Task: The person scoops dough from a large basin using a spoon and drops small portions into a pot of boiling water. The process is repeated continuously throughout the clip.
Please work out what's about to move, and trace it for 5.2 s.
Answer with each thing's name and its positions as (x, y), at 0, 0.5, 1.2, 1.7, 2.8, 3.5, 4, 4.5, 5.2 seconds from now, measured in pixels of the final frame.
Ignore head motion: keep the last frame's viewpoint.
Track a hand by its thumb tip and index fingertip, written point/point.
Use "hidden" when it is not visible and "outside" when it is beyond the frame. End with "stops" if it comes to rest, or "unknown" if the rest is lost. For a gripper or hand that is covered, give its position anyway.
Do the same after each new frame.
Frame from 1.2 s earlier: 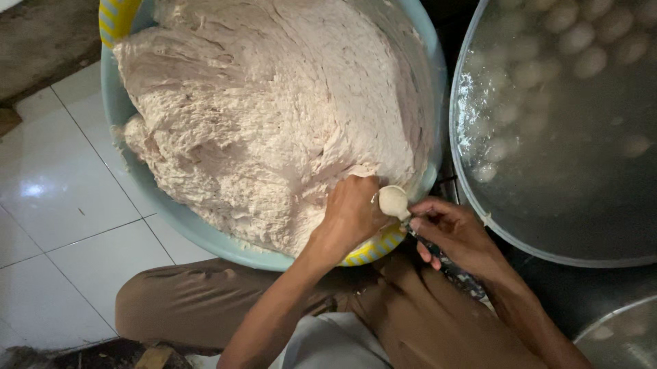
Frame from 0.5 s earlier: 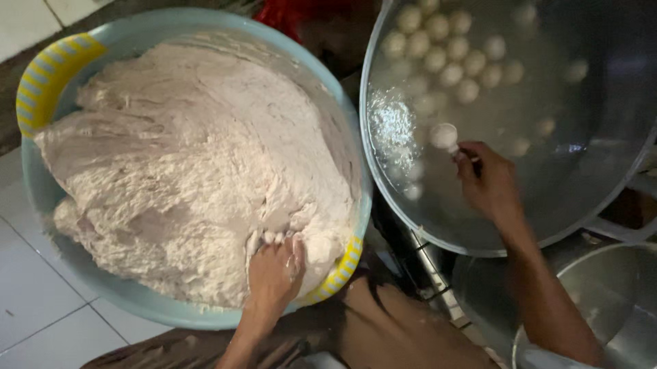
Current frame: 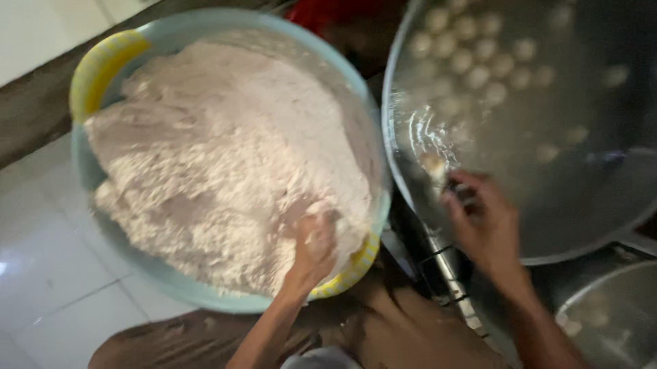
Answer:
spoon with black handle: (458, 191) (391, 255) (496, 157) (514, 166) (388, 261) (475, 162) (506, 144) (379, 237) (396, 267)
small dough ball: hidden (362, 222) (475, 135) hidden hidden hidden hidden hidden hidden
small dough ball: hidden hidden hidden hidden (351, 225) (459, 134) hidden hidden hidden
small dough ball: hidden hidden hidden hidden hidden hidden hidden (347, 215) (354, 230)
left hand: (337, 232)/(339, 215) (368, 228)/(363, 216) (222, 154)/(196, 144) (342, 210)/(331, 221) (356, 235)/(354, 218) (317, 222)/(311, 221) (325, 223)/(315, 214) (354, 219)/(353, 210) (348, 229)/(336, 217)
right hand: (447, 196)/(452, 174) (385, 246)/(383, 232) (481, 169)/(481, 156) (506, 173)/(512, 154) (375, 248)/(370, 237) (469, 158)/(461, 152) (494, 145)/(497, 126) (372, 242)/(375, 219) (383, 247)/(375, 243)

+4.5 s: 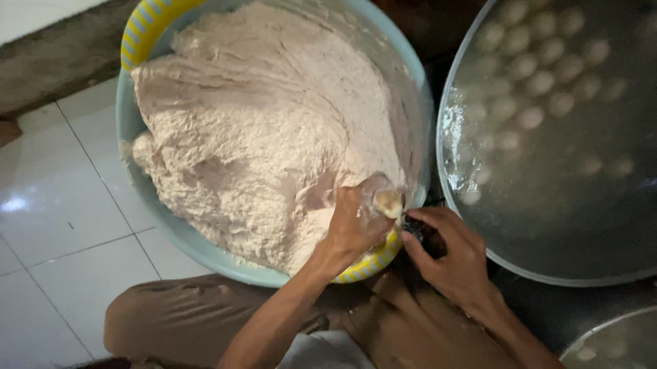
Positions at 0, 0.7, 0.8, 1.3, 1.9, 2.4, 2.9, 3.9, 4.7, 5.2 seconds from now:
spoon with black handle: (419, 228) (427, 261) (431, 244) (492, 133) (418, 239) (417, 270) (520, 150) (419, 244) (550, 163) (443, 216)
small dough ball: (386, 201) (388, 217) (400, 207) hidden hidden hidden hidden hidden hidden hidden
small dough ball: hidden hidden hidden hidden (388, 209) (377, 230) hidden hidden hidden hidden
small dough ball: hidden hidden hidden hidden hidden hidden hidden (391, 210) (536, 129) hidden
left hand: (393, 206)/(393, 196) (381, 215)/(369, 201) (373, 208)/(365, 195) (352, 213)/(343, 205) (394, 215)/(397, 199) (381, 210)/(363, 207) (339, 215)/(331, 216) (396, 214)/(391, 202) (344, 218)/(336, 210) (377, 209)/(380, 199)
right hand: (409, 232)/(417, 209) (417, 238)/(408, 234) (431, 227)/(422, 218) (482, 137)/(488, 115) (409, 238)/(411, 218) (408, 251)/(396, 244) (511, 155)/(514, 138) (409, 237)/(407, 222) (540, 160)/(538, 150) (437, 222)/(445, 195)

